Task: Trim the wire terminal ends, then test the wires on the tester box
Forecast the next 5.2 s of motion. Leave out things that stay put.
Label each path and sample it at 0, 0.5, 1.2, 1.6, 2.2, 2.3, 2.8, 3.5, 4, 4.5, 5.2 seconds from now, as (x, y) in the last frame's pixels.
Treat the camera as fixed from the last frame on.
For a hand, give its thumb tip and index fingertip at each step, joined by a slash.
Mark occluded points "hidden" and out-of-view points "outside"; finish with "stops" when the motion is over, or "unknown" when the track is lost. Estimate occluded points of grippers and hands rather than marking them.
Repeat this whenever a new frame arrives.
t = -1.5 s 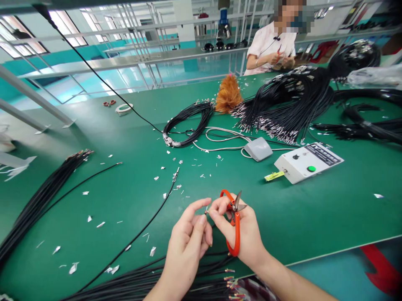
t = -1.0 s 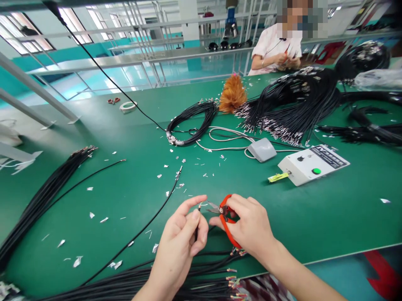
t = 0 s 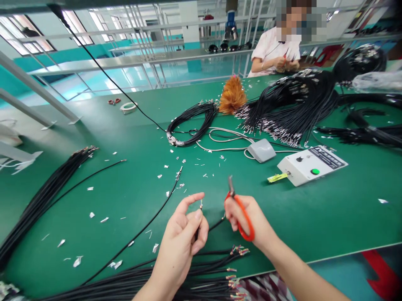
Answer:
orange-handled scissors: (237, 209) (233, 217) (234, 215) (228, 214) (253, 208) (252, 208) (245, 197) (239, 208) (237, 208) (228, 227) (230, 226)
single black wire: (144, 263) (149, 263) (151, 262) (151, 261) (168, 239) (168, 239) (168, 239) hidden hidden hidden hidden
single black wire: (138, 236) (138, 236) (138, 236) (138, 236) (119, 252) (117, 255) (137, 253) (147, 248) (146, 250) (134, 255) (139, 252)
left hand: (204, 207)/(205, 197) (218, 213)/(209, 220) (215, 211)/(208, 220) (212, 211)/(209, 222) (175, 201)/(176, 203) (168, 199)/(168, 202) (205, 206)/(209, 212) (206, 218)/(213, 218) (208, 212)/(206, 220) (203, 209)/(199, 218) (210, 213)/(203, 223)
right hand: (224, 199)/(228, 218) (227, 213)/(237, 217) (226, 209)/(239, 218) (220, 211)/(231, 215) (234, 207)/(244, 213) (234, 205)/(244, 212) (220, 196)/(221, 195) (214, 210)/(222, 207) (210, 209)/(220, 208) (206, 233)/(228, 234) (205, 237)/(226, 241)

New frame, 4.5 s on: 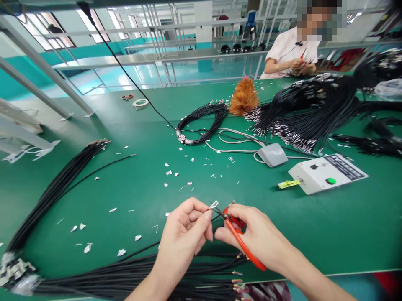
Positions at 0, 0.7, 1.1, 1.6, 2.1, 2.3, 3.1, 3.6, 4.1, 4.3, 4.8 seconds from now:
orange-handled scissors: (237, 230) (240, 229) (247, 227) (244, 211) (240, 197) (247, 203) (243, 214) (237, 217) (223, 214) (225, 214) (244, 207)
single black wire: (150, 247) (154, 245) (147, 248) (155, 243) (150, 245) (153, 244) (156, 242) (152, 245) (145, 246) (147, 245) (149, 244)
left hand: (214, 209)/(209, 218) (221, 214)/(213, 223) (210, 212)/(206, 222) (216, 215)/(209, 219) (221, 221)/(221, 233) (221, 215)/(220, 226) (214, 212)/(213, 204) (209, 209)/(209, 199) (206, 208)/(207, 199) (208, 209)/(207, 199) (208, 207)/(209, 205)
right hand: (214, 233)/(236, 236) (215, 237)/(234, 243) (223, 226)/(243, 235) (215, 214)/(228, 213) (220, 195)/(228, 196) (226, 200)/(230, 199) (216, 210)/(228, 211) (219, 212)/(226, 212) (215, 210)/(227, 216) (216, 209)/(230, 217) (225, 204)/(235, 215)

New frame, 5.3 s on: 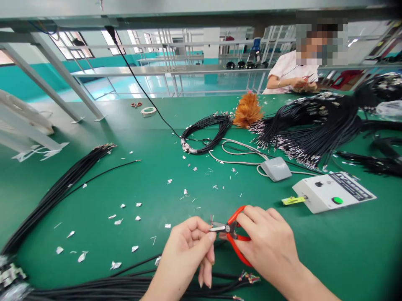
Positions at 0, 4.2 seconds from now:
bundle of black wires with white connectors: (100, 288) (90, 156)

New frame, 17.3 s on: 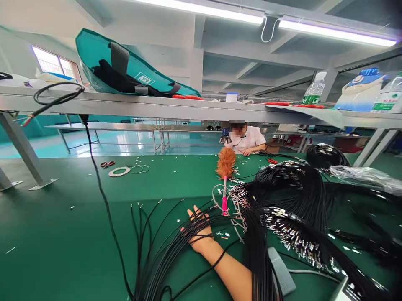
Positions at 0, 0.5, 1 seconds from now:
bundle of black wires with white connectors: (160, 268) (175, 237) (157, 282)
right hand: (180, 229)/(186, 211) (207, 219)/(207, 211) (181, 228)/(182, 218)

